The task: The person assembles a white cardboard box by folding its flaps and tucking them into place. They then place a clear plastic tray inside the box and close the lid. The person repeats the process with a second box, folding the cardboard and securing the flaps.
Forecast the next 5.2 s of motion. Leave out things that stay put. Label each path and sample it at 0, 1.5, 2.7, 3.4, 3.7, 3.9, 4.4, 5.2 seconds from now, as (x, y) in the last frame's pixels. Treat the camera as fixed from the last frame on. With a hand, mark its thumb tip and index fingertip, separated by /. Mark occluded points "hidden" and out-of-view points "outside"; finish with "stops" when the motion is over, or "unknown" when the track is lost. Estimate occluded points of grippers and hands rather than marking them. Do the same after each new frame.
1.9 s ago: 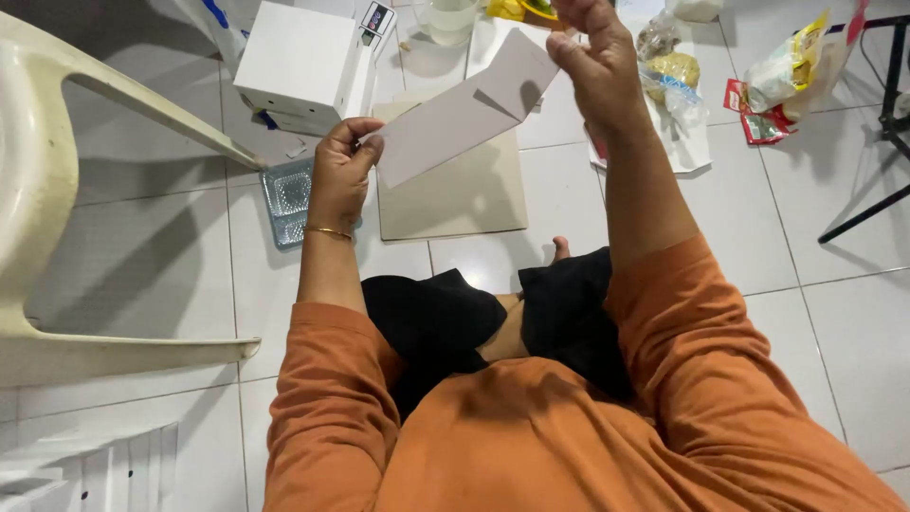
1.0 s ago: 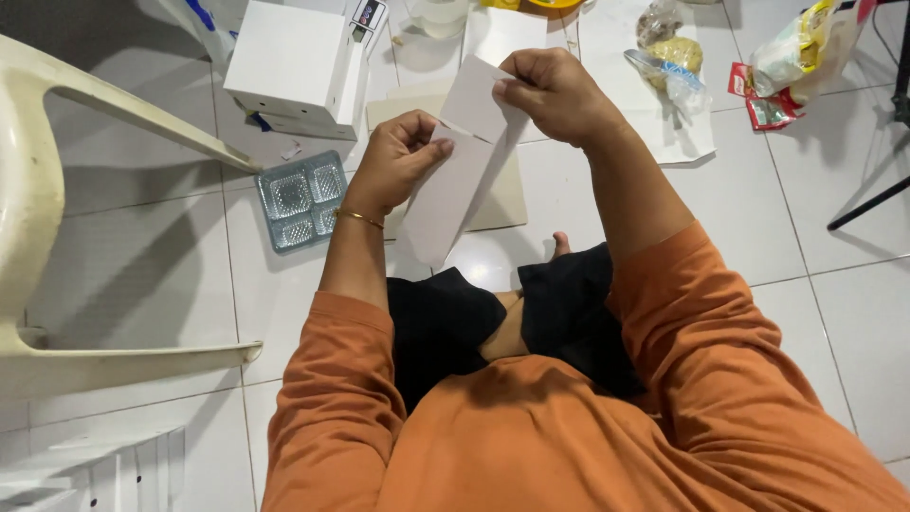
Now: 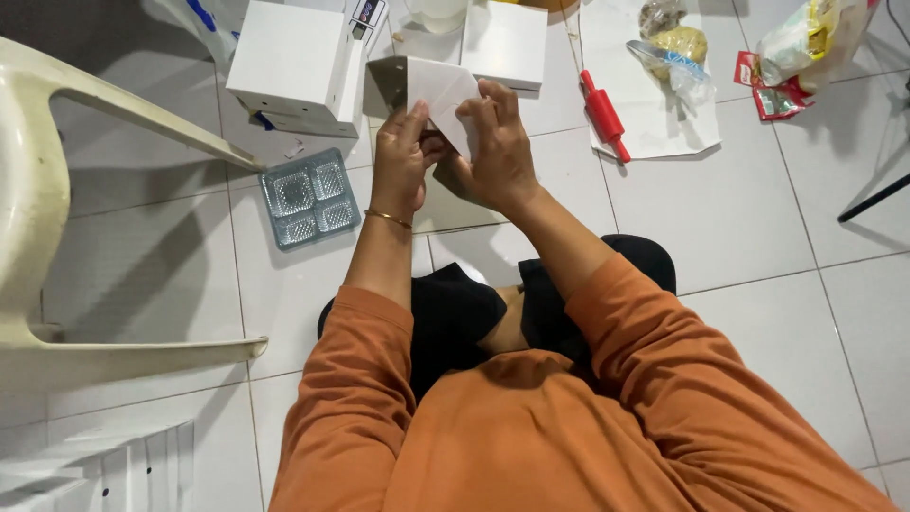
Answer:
white folding cardboard box with brown inside: (431, 111) (454, 160) (449, 162) (420, 152) (410, 138) (409, 127) (399, 104) (393, 113)
left hand: (422, 104)/(431, 109) (475, 143)/(467, 136) (465, 139)/(467, 139) (460, 141)/(463, 138) (441, 142)/(442, 138) (446, 141)/(448, 132) (451, 142)/(446, 142) (470, 190)/(465, 153)
right hand: (449, 145)/(464, 112) (481, 128)/(493, 134) (500, 144)/(502, 144) (479, 141)/(480, 140) (451, 148)/(458, 139) (448, 151)/(468, 128) (447, 172)/(466, 103) (487, 132)/(485, 98)

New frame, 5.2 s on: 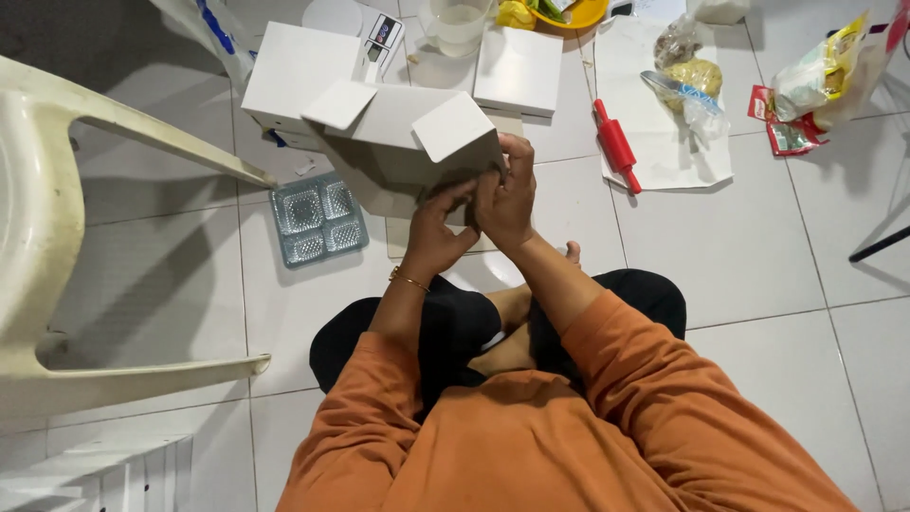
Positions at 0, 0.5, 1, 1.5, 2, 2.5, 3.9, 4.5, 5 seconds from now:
white folding cardboard box with brown inside: (405, 146) (392, 144) (383, 133) (387, 107) (384, 90) (425, 97) (438, 188) (390, 182) (406, 193)
left hand: (479, 222)/(476, 187) (420, 158)/(421, 176) (432, 147)/(433, 164) (458, 149)/(438, 128) (460, 188)/(465, 162) (441, 209)/(445, 194) (439, 196)/(439, 197) (437, 205)/(427, 197) (437, 200)/(435, 203)
right hand: (499, 169)/(499, 137) (479, 188)/(499, 162) (473, 170)/(472, 175) (457, 182)/(463, 181) (440, 156)/(476, 149) (484, 148)/(482, 154) (456, 198)/(450, 171) (448, 188)/(436, 165) (446, 185)/(438, 159)

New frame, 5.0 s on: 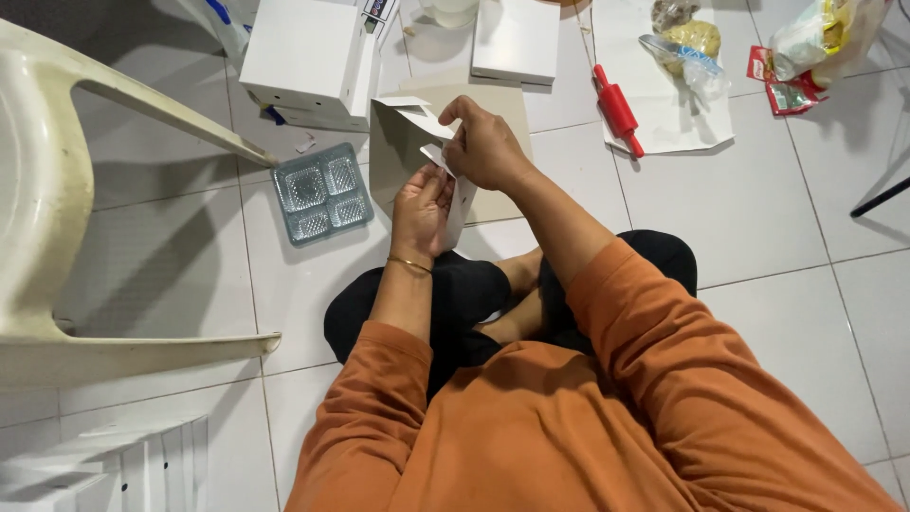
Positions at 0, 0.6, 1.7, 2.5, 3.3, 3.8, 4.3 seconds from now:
white folding cardboard box with brown inside: (414, 159) (405, 144) (385, 146) (373, 125) (370, 139) (366, 127) (353, 113)
left hand: (445, 166)/(444, 169) (439, 169)/(433, 159) (436, 167)/(429, 160) (433, 169)/(427, 163) (435, 162)/(436, 152) (435, 145)/(428, 126) (427, 133)/(422, 123)
right hand: (455, 148)/(446, 121) (454, 150)/(442, 126) (441, 152)/(437, 127) (444, 153)/(437, 148) (443, 134)/(423, 126) (443, 132)/(426, 125) (436, 134)/(437, 134)

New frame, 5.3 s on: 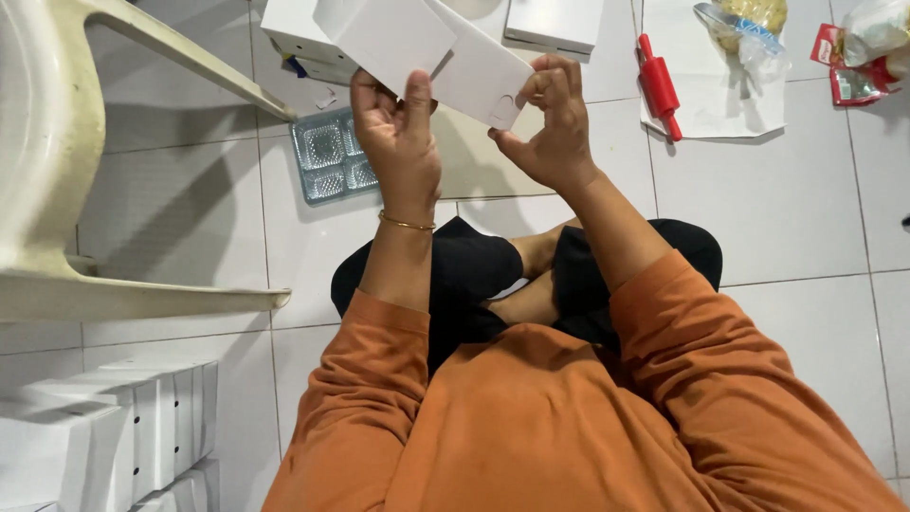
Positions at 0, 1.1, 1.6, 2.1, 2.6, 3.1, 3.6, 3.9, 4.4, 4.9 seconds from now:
white folding cardboard box with brown inside: (427, 60) (471, 79) (479, 86) (488, 65) (471, 77) (470, 92) (486, 104) (477, 85) (475, 97) (454, 82)
left hand: (420, 75)/(393, 58) (408, 30)/(408, 52) (421, 36)/(425, 44) (455, 56)/(443, 84) (421, 48)/(412, 53) (445, 46)/(422, 68) (484, 91)/(486, 86) (493, 91)/(485, 102) (482, 90)/(484, 96) (475, 92)/(478, 109)
right hand: (495, 130)/(525, 96) (538, 41)/(526, 42) (549, 44)/(514, 19) (536, 36)/(532, 35) (527, 32)/(525, 24) (508, 67)/(504, 64) (506, 75)/(521, 77) (498, 74)/(513, 73) (495, 64)/(506, 67) (480, 76)/(494, 70)

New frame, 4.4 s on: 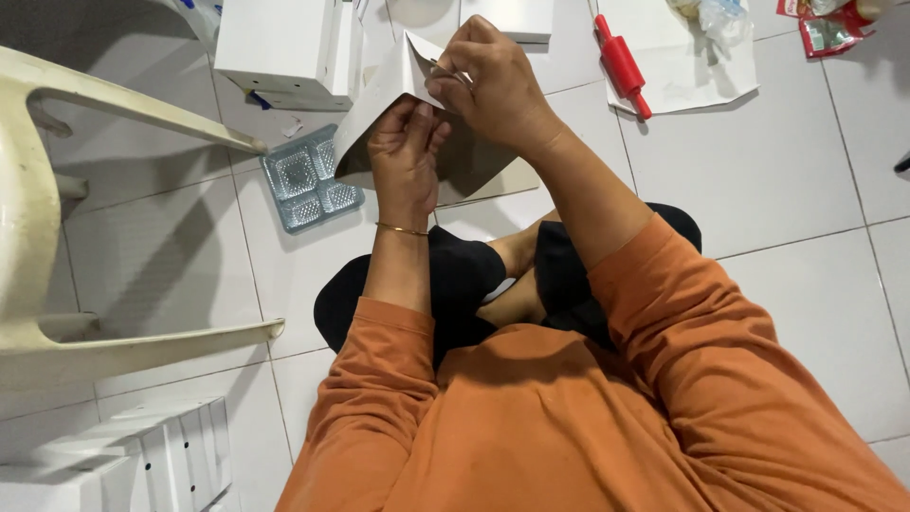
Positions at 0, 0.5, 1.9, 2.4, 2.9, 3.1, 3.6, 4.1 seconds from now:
white folding cardboard box with brown inside: (419, 114) (392, 104) (352, 83) (377, 79) (421, 112) (463, 122) (453, 74) (451, 101)
left hand: (425, 106)/(428, 111) (417, 110)/(422, 126) (404, 109)/(403, 113) (405, 101)/(399, 107) (375, 65)/(366, 61) (399, 83)/(398, 89) (399, 121)/(380, 102) (409, 141)/(390, 130)
right hand: (433, 79)/(444, 80) (418, 94)/(431, 86) (416, 104)/(425, 104) (412, 109)/(436, 110) (434, 150)/(465, 95) (465, 112)/(518, 54) (540, 81)/(531, 72) (531, 103)/(525, 99)

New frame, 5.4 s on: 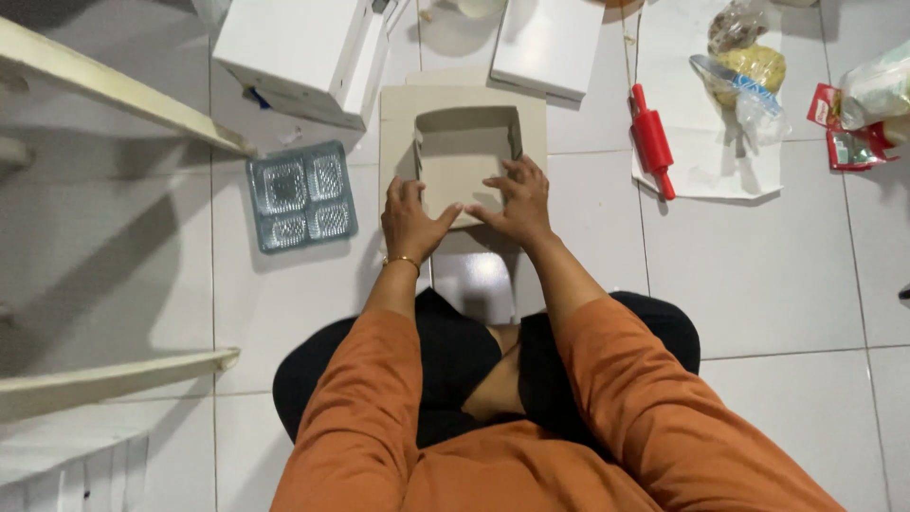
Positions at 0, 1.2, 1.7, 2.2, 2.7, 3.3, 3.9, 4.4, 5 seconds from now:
white folding cardboard box with brown inside: (468, 166) (462, 108) (376, 160) stops
clear plastic four-compartment tray: (301, 198) (301, 198) (301, 198) (311, 186) (365, 170) (371, 171) (386, 181) (393, 186) (393, 186)
stack of closed white cardboard boxes: (299, 50) (299, 50) (299, 50) (299, 50) (299, 50) (299, 50) (299, 50) (289, 24) (297, 24)
left hand: (461, 210)/(423, 189) (437, 151)/(403, 108) (377, 198)/(353, 186) (372, 199)/(360, 188) (384, 200)/(367, 185) (355, 208)/(330, 204) (361, 194)/(342, 190) (343, 115)/(324, 103) (254, 91)/(254, 101)
right hand: (468, 210)/(485, 184) (503, 128)/(515, 93) (393, 163)/(391, 154) (367, 183)/(377, 173) (416, 170)/(421, 157) (422, 173)/(424, 169) (418, 169)/(426, 154) (361, 91)/(382, 88) (376, 71)/(396, 72)

